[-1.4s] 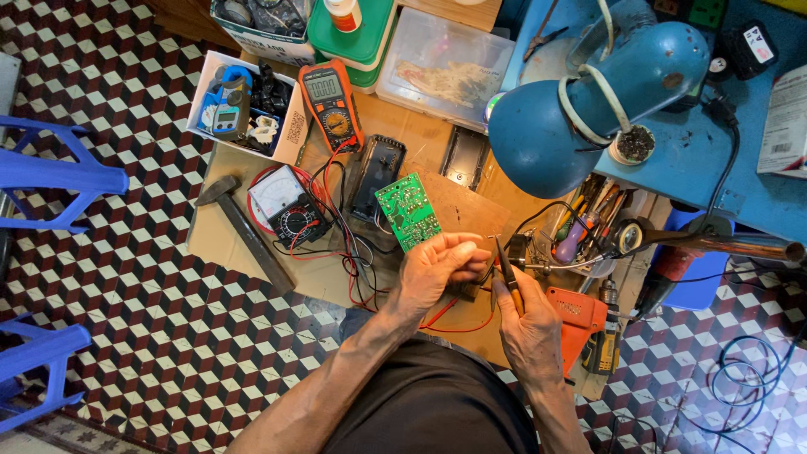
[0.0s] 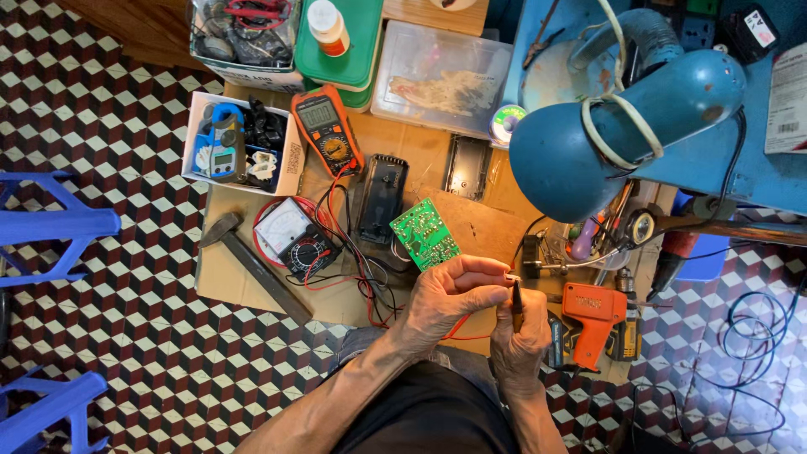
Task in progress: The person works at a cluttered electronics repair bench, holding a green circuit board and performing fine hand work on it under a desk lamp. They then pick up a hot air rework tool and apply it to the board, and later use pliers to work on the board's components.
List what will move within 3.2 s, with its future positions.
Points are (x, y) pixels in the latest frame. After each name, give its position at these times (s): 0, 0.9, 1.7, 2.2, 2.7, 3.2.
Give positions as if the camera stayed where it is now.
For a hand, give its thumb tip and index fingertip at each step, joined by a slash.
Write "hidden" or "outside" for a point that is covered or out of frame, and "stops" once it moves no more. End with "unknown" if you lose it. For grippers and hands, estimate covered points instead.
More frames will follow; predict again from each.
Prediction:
dark needle-nose pliers: (517, 303) (515, 302) (522, 321) (521, 321) (520, 322) (498, 314)
tiny electronic component with wire leads: (512, 277) (512, 273) (511, 294) (510, 293) (510, 293) (483, 286)
left hand: (494, 293)/(500, 269) (497, 271)/(511, 267) (496, 290)/(512, 272) (493, 291)/(502, 281) (490, 289)/(503, 279) (468, 275)/(477, 278)
right hand: (499, 295)/(507, 292) (493, 302)/(496, 306) (496, 312)/(502, 308) (495, 312)/(500, 310) (495, 315)/(500, 312) (491, 323)/(494, 309)

